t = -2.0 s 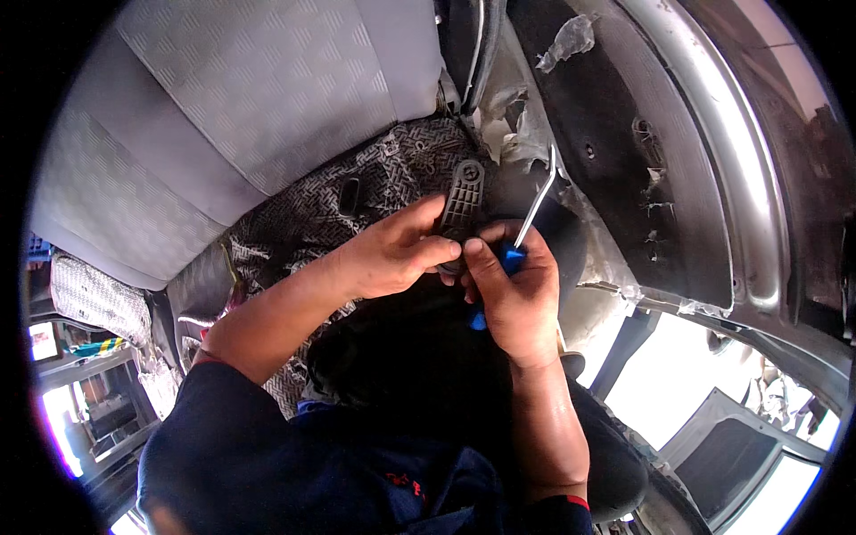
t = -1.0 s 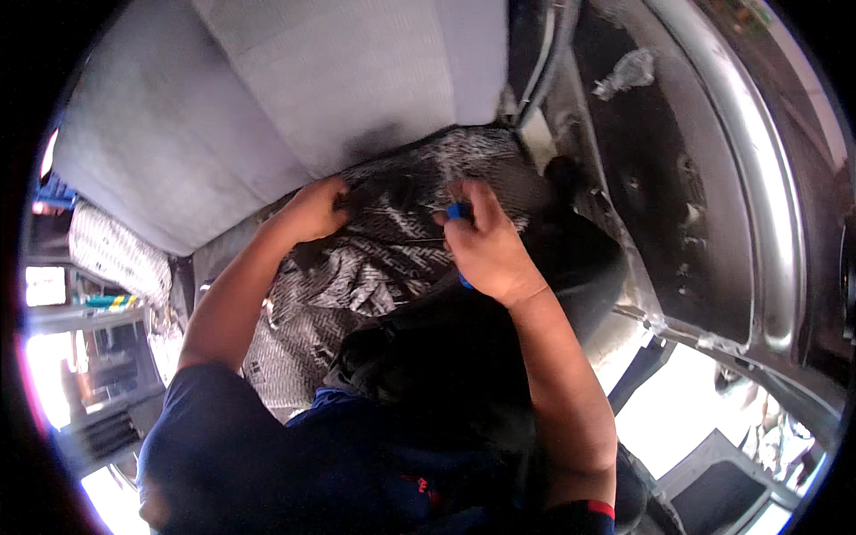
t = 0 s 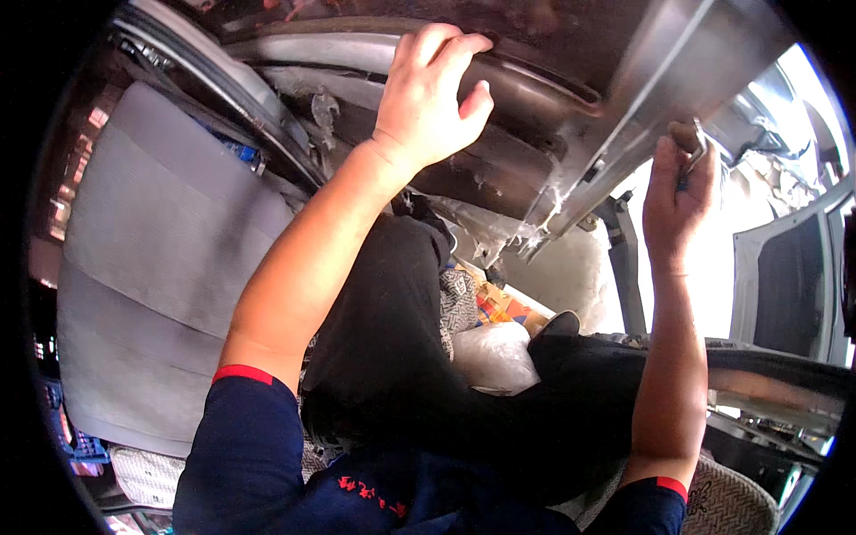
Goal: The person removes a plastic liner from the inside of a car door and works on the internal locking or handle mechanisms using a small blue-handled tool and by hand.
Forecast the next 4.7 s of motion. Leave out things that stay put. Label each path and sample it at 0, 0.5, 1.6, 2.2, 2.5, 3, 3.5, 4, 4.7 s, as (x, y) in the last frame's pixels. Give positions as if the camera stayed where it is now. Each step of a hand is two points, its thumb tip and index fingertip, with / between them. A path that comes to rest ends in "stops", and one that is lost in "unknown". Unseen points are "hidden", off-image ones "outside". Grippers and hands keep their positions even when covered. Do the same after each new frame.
blue-handled trim removal tool: (687, 171) (712, 134) (740, 263) (557, 287) (528, 267) (481, 235) (492, 240) hidden hidden
gray door trim panel with torn film: (448, 171) (448, 171) (461, 187) (423, 215) (429, 233) (426, 235) (431, 229) (440, 227) (416, 228)
left hand: (481, 84)/(489, 44) (558, 89)/(571, 62) (452, 163)/(451, 147) (415, 202)/(416, 184) (400, 209)/(407, 196) (396, 207)/(409, 197) (407, 213)/(410, 195) (418, 208)/(414, 191) (396, 234)/(394, 225)
right hand: (664, 139)/(670, 125) (687, 106)/(688, 110) (762, 225)/(763, 205) (531, 270)/(536, 255) (504, 250)/(501, 245) (479, 245)/(480, 235) (488, 243)/(489, 234) (496, 255)/(498, 249) (464, 260)/(466, 256)

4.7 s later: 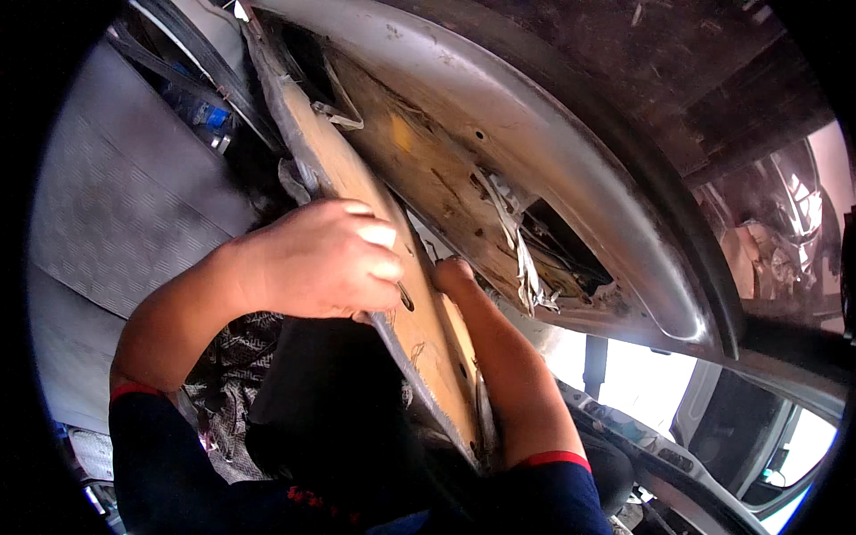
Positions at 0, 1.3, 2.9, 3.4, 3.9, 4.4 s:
blue-handled trim removal tool: hidden (543, 236) (593, 252) (568, 235) (483, 200) (471, 184)
gray door trim panel with torn film: (395, 261) (422, 170) (447, 168) (458, 173) stops
left hand: (374, 315)/(373, 304) (370, 187)/(368, 180) (339, 154)/(357, 150) (346, 153)/(364, 153) (349, 156)/(367, 158) (350, 158)/(367, 161)
right hand: (437, 283)/(440, 277) (528, 257)/(544, 232) (562, 247)/(588, 227) (546, 232)/(567, 199) (490, 209)/(488, 175) (489, 209)/(468, 172)

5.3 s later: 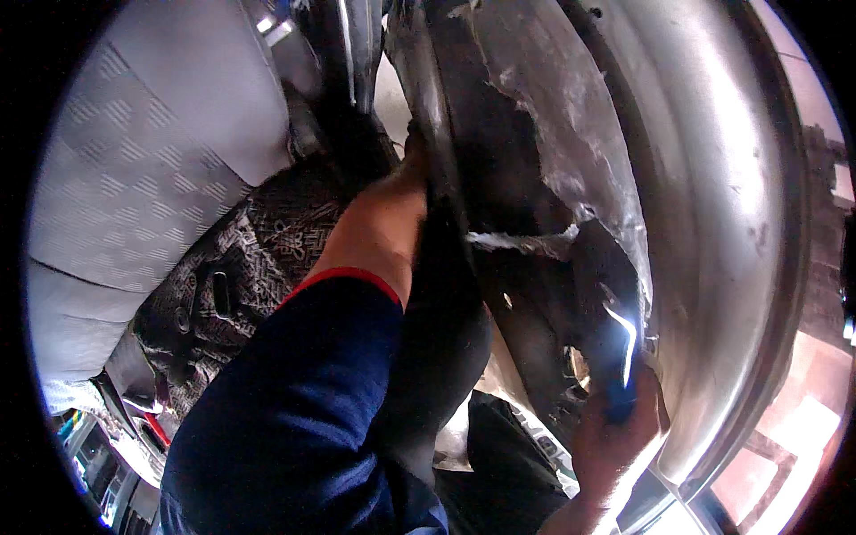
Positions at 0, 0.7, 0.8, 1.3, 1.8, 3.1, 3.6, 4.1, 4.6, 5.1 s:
blue-handled trim removal tool: (623, 388) outside (646, 534) outside outside (517, 349) (539, 370) (553, 385) (521, 404) (527, 418)
gray door trim panel with torn film: (535, 221) (643, 273) (657, 267) (796, 407) hidden (77, 257) hidden hidden hidden hidden
translucent plastic door liner: hidden hidden hidden hidden hidden (560, 212) (560, 212) (545, 194) (527, 208) (514, 262)
left hand: (419, 135)/(433, 142) (450, 118)/(471, 125) (442, 110)/(467, 116) (576, 6)/(642, 58) (63, 203)/(124, 86) (76, 366)/(77, 366) (469, 320)/(512, 307) (598, 367)/(602, 356) (553, 338)/(554, 328) (540, 290)/(571, 296)
right hand: (615, 393)/(630, 359) (636, 517)/(640, 516) (642, 514)/(648, 514) outside outside (462, 373)/(470, 344) (525, 388)/(542, 368) (550, 387)/(570, 371) (523, 406)/(524, 399) (520, 422)/(518, 416)

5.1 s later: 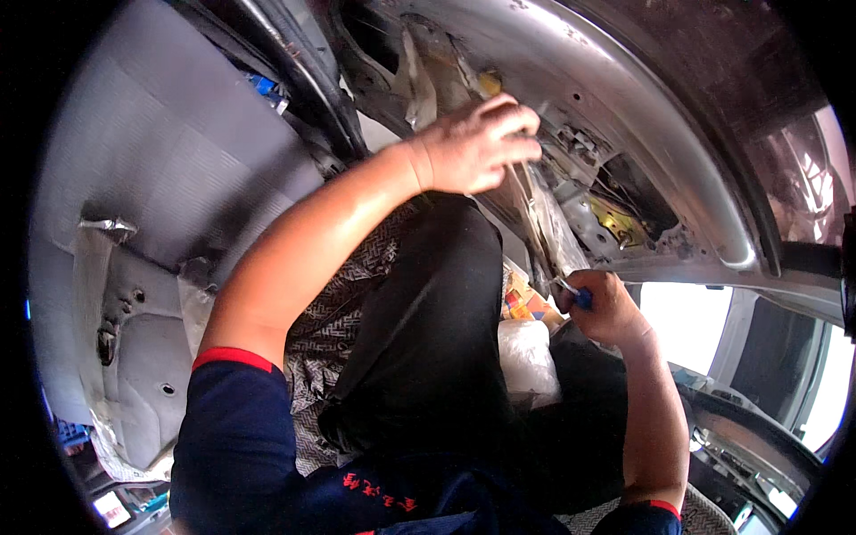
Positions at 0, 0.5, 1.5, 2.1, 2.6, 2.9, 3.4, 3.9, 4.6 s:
blue-handled trim removal tool: (579, 296) (566, 289) (628, 251) (621, 248) (625, 254) (627, 262) (617, 255) (613, 253) (569, 265)
translucent plastic door liner: (495, 174) (453, 177) (463, 185) stops
left hand: (500, 162)/(525, 153) (428, 179)/(429, 179) (437, 103)/(441, 103) (393, 36)/(397, 45) (395, 38)/(403, 45) (395, 58)/(392, 55) (387, 38)/(389, 39) (383, 36)/(387, 35) (291, 157)/(302, 163)
right hand: (575, 303)/(569, 298) (562, 295)/(561, 287) (621, 249)/(632, 242) (618, 247)/(625, 242) (622, 252)/(629, 246) (621, 255)/(628, 248) (614, 252)/(623, 253) (614, 254)/(624, 252) (566, 273)/(562, 252)

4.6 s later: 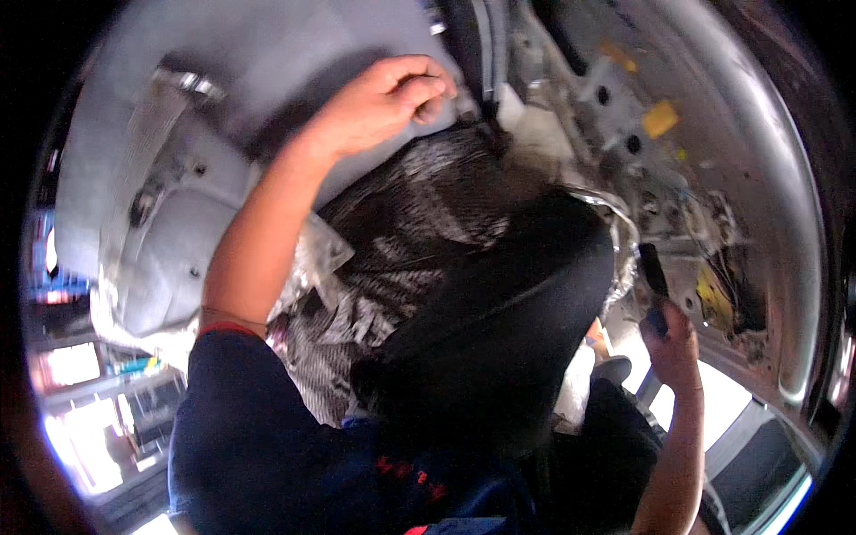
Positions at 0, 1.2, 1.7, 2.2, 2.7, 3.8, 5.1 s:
dark gray window crank handle: hidden (323, 287) (325, 285) (300, 288) (400, 253) (437, 224) (424, 240)
blue-handled trim removal tool: (655, 316) (429, 259) (427, 266) (423, 269) (422, 280) (435, 273) (446, 292)
left hand: (444, 83)/(452, 94) (323, 211)/(326, 204) (323, 305)/(318, 275) (296, 296)/(307, 301) (379, 222)/(400, 241) (412, 206)/(438, 189) (398, 233)/(423, 212)
right hand: (649, 322)/(654, 299) (424, 269)/(441, 255) (421, 275)/(433, 253) (419, 277)/(426, 252) (419, 259)/(431, 246) (445, 239)/(436, 222) (438, 250)/(423, 248)

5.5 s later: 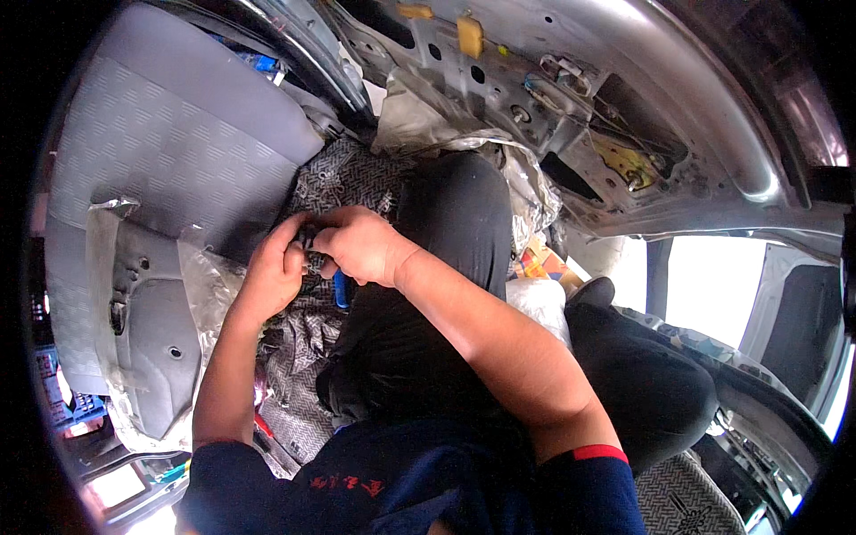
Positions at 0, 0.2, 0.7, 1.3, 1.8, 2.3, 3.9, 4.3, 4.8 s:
dark gray window crank handle: (312, 241) (317, 236) (314, 240) (331, 271) (329, 257) (323, 241) (326, 248) (320, 259) (273, 291)
blue-handled trim removal tool: (341, 274) (341, 273) (339, 275) (336, 286) (328, 274) (323, 289) (329, 278) (332, 277) (341, 271)
left hand: (294, 245)/(306, 218) (300, 242)/(311, 211) (303, 245)/(315, 216) (303, 249)/(308, 219) (308, 234)/(313, 204) (306, 219)/(311, 185) (325, 247)/(330, 244) (326, 241)/(334, 244) (260, 250)/(281, 248)
right hand: (316, 240)/(312, 241) (321, 236)/(315, 236) (321, 241)/(312, 233) (325, 244)/(334, 232) (330, 231)/(329, 217) (334, 219)/(324, 195) (342, 243)/(346, 234) (350, 225)/(355, 220) (335, 257)/(340, 256)

